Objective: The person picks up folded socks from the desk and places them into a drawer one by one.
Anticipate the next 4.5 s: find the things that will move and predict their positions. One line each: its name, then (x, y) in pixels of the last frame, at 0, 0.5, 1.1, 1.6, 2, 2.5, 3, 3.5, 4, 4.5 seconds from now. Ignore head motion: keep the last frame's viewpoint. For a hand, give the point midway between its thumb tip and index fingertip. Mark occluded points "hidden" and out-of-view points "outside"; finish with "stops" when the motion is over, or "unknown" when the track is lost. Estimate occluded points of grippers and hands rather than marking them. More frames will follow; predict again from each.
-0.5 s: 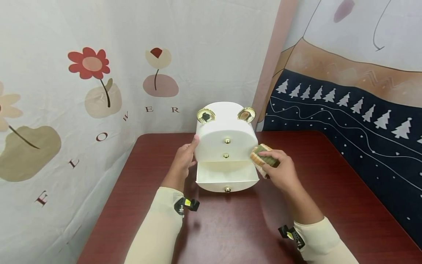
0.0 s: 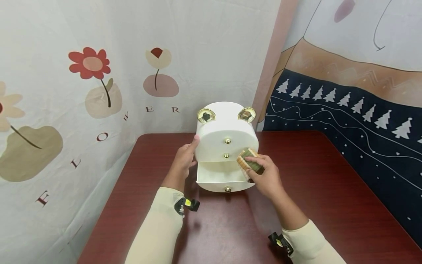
folded olive green striped socks: (248, 161) (244, 161) (240, 163) (236, 165) (231, 166) (223, 170) stops
right hand: (241, 165) (236, 165) (229, 166) (222, 169) (215, 172) (214, 176) (217, 176) (222, 185) (222, 194) (224, 195)

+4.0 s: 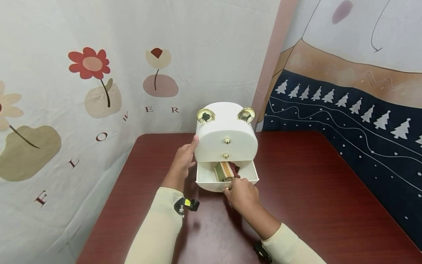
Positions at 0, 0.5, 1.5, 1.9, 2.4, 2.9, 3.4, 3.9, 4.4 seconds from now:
white drawer with gold knob: (227, 180) (227, 179) (226, 171) (226, 169) (225, 167) stops
right hand: (221, 194) (223, 195) (221, 183) (219, 180) (219, 178) (220, 176) (220, 175) (219, 175) (227, 174)

